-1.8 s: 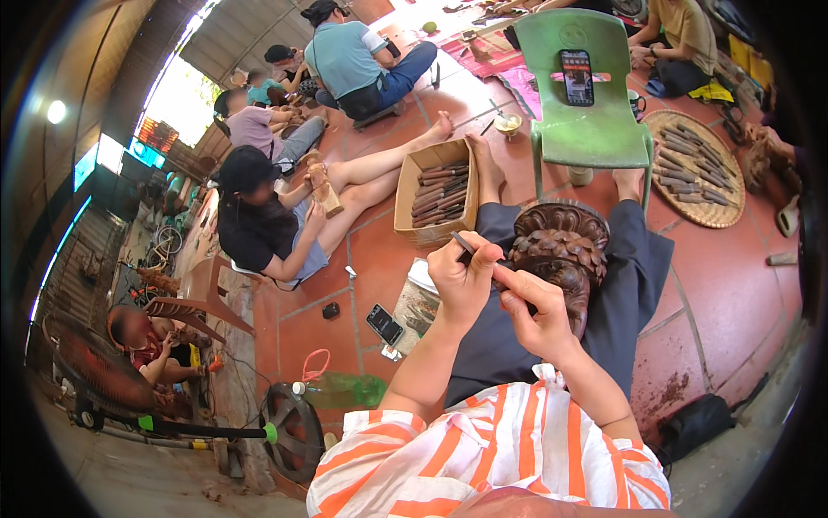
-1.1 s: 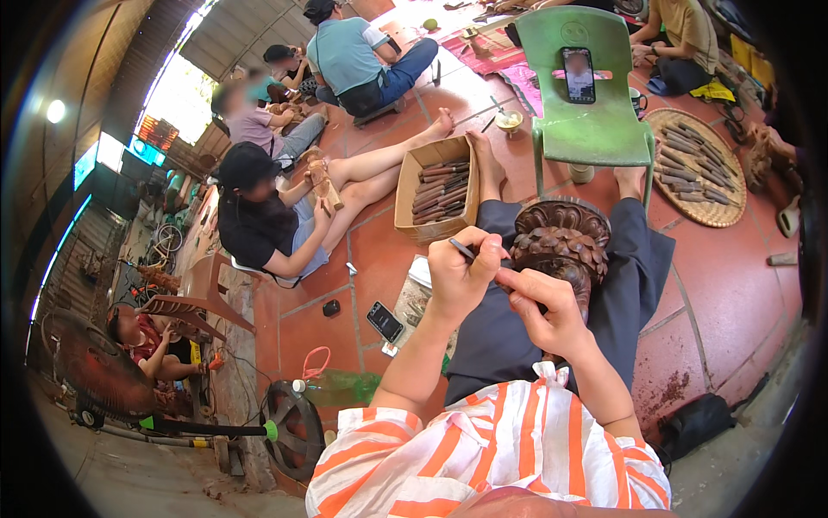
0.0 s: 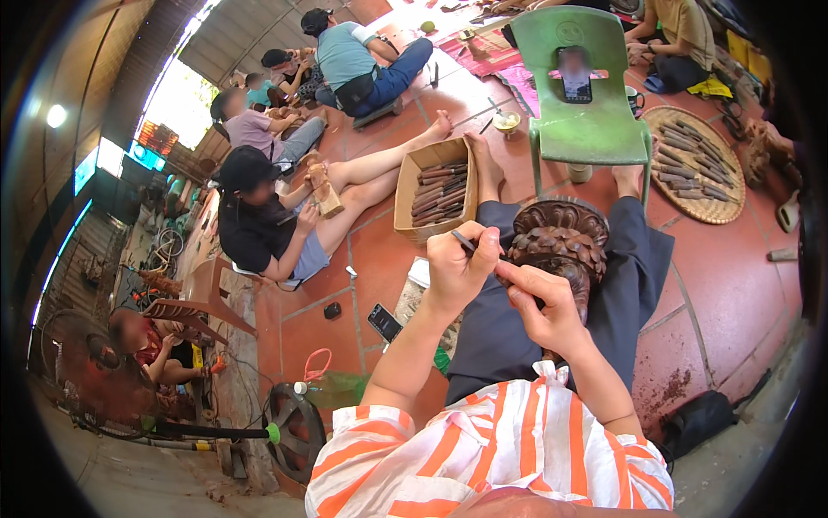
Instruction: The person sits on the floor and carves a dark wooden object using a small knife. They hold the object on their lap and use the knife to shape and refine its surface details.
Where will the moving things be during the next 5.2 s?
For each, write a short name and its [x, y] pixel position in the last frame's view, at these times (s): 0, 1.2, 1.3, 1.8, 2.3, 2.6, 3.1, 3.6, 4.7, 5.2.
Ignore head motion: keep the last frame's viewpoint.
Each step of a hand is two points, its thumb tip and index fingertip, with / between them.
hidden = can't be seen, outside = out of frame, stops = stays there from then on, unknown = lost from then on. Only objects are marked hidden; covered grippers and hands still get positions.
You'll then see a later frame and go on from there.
flat metal carving blade: hidden hidden hidden hidden hidden hidden [510, 272] [479, 269] [514, 318] [588, 306]
wooden-handled metal rod tool: [497, 267] [494, 261] [495, 263] [495, 270] [506, 254] [535, 251] [539, 250] [541, 236] hidden hidden
left hand: [498, 229]/[489, 247] [500, 227]/[480, 248] [501, 228]/[481, 248] [488, 230]/[484, 249] [517, 276]/[484, 203] [543, 322]/[509, 205] [539, 319]/[504, 204] [504, 284]/[472, 217] [487, 269]/[511, 260] [521, 285]/[524, 272]
right hand: [514, 292]/[496, 263] [504, 289]/[491, 257] [503, 289]/[490, 258] [512, 292]/[493, 263] [510, 278]/[511, 237] [518, 272]/[523, 232] [524, 268]/[516, 236] [529, 252]/[525, 232] [556, 322]/[556, 286] [574, 298]/[577, 292]

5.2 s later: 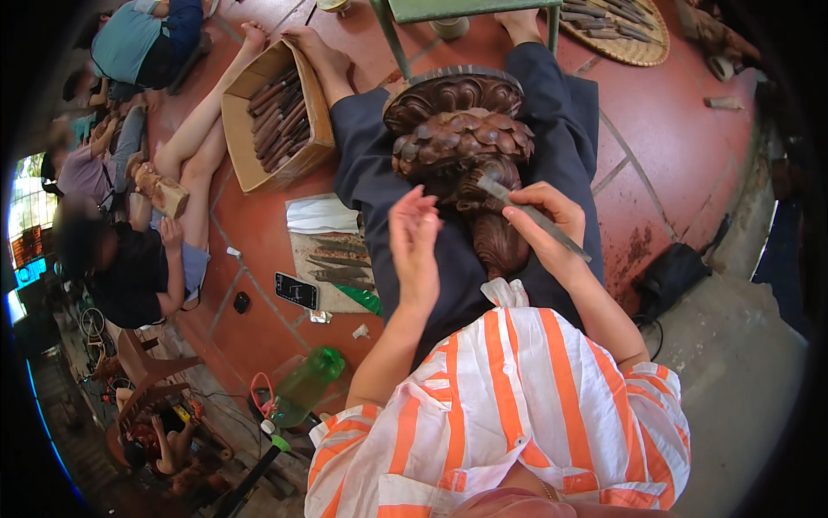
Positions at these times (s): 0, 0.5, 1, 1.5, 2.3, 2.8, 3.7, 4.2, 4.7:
flat metal carving blade: [533, 218] [514, 208] [512, 206] [537, 212] [575, 202] [576, 194] [563, 155] [571, 146] [567, 143]
left hand: [429, 214]/[424, 190] [488, 215]/[472, 166] [495, 218]/[473, 162] [476, 199]/[477, 164] [454, 82]/[423, 84] [456, 83]/[423, 80] [506, 84]/[465, 69] [501, 85]/[464, 72] [499, 87]/[465, 73]
right hand: [510, 210]/[511, 201] [486, 176]/[487, 167] [484, 173]/[486, 169] [504, 179]/[506, 172] [549, 181]/[542, 181] [549, 173]/[547, 166] [518, 137]/[514, 146] [528, 134]/[520, 145] [522, 131]/[516, 141]

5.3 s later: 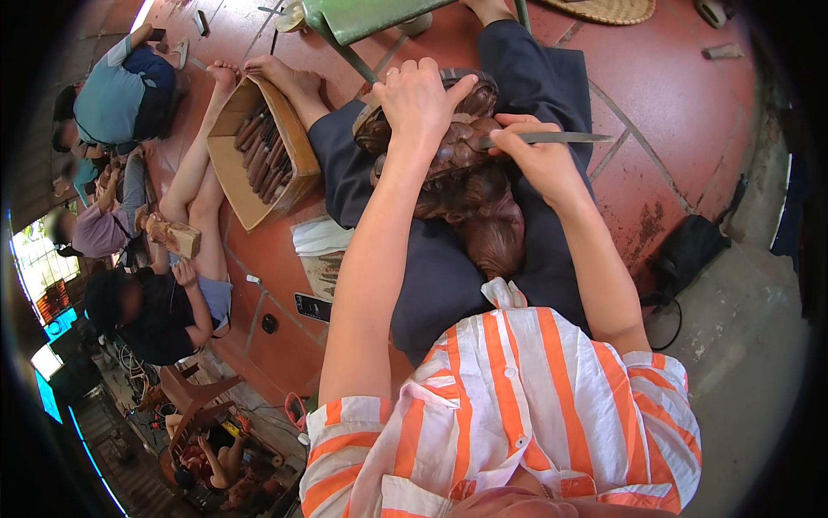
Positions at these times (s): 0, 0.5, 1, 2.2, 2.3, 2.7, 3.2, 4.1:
flat metal carving blade: [546, 137] [544, 152] [551, 160] [543, 157] [549, 160] [550, 160] [538, 152] [550, 145]
right hand: [496, 133]/[492, 142] [497, 139]/[492, 148] [500, 145]/[495, 151] [493, 148]/[493, 148] [497, 150]/[495, 150] [499, 149]/[497, 151] stops

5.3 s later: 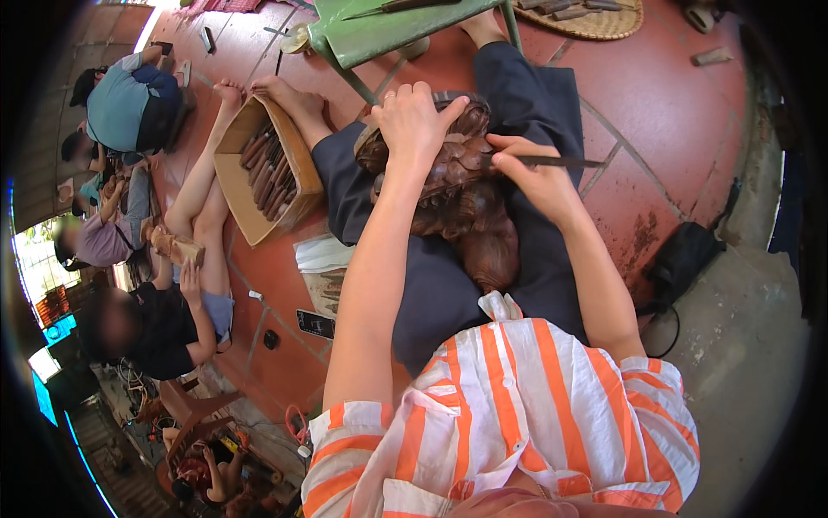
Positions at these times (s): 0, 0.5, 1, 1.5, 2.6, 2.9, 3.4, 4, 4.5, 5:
flat metal carving blade: [546, 161] [539, 158] [541, 152] [543, 151] [519, 104] [519, 111] [514, 118] [521, 119] [503, 96] [515, 93]
right hand: [496, 156]/[492, 154] [491, 159]/[489, 155] [497, 155]/[491, 158] [499, 153]/[492, 156] [485, 128]/[488, 140] [483, 133]/[483, 139] [477, 153]/[482, 159] [483, 145]/[485, 153] [476, 138]/[480, 143] [480, 131]/[484, 139]

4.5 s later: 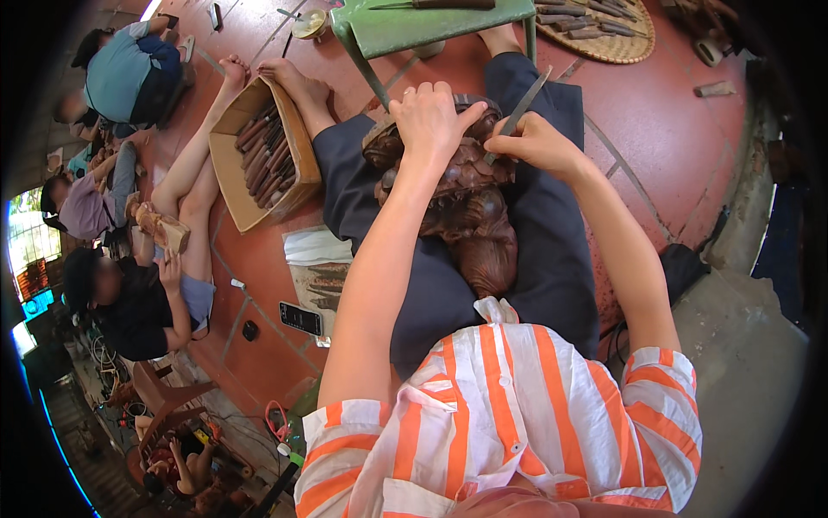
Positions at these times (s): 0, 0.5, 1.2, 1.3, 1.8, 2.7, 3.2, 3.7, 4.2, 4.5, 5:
flat metal carving blade: [520, 109] [532, 107] [529, 103] [524, 107] [517, 112] [521, 113] [525, 123] [527, 130] [487, 121] [436, 97] [391, 124]
left hand: [479, 108]/[443, 101] [480, 107]/[443, 103] [481, 108]/[445, 101] [480, 106]/[444, 101] [479, 106]/[443, 101] [467, 110]/[433, 107] [452, 110]/[418, 114] [426, 121]/[399, 127] [430, 116]/[404, 117] [430, 113]/[423, 96] [406, 127]/[403, 121]
right hand: [489, 146]/[492, 151] [494, 140]/[495, 148] [489, 132]/[491, 143] [489, 138]/[492, 146] [483, 144]/[493, 155] [483, 140]/[489, 150] [486, 141]/[490, 157] [482, 149]/[481, 155] [449, 158]/[450, 148] [442, 163]/[439, 149] [439, 170]/[437, 165]

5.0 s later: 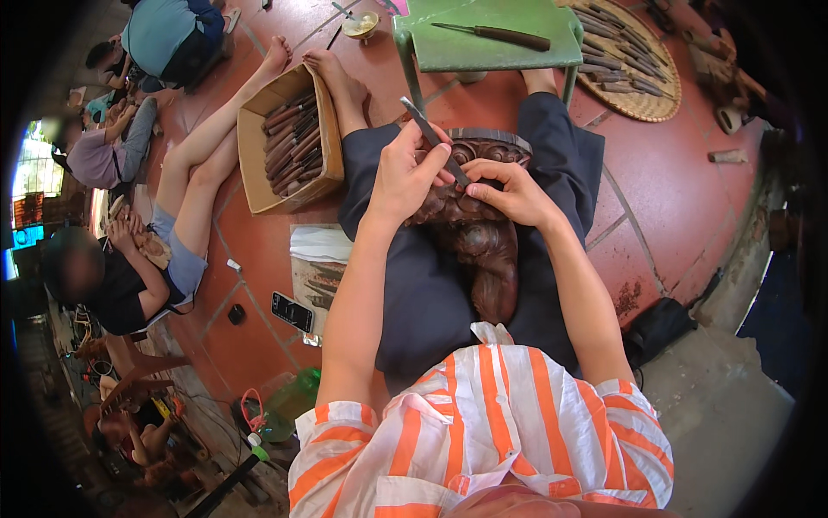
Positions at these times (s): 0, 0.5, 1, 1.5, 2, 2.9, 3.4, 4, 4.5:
flat metal carving blade: [433, 140] [444, 131] [451, 134] [452, 124] [450, 136] [441, 132] [458, 127] [453, 129] [462, 120]
left hand: [447, 146]/[445, 140] [452, 134]/[449, 133] [460, 140]/[457, 139] [459, 129]/[456, 125] [460, 137]/[455, 132] [454, 131]/[449, 129] [467, 131]/[464, 129] [457, 134]/[454, 134] [464, 122]/[458, 122]

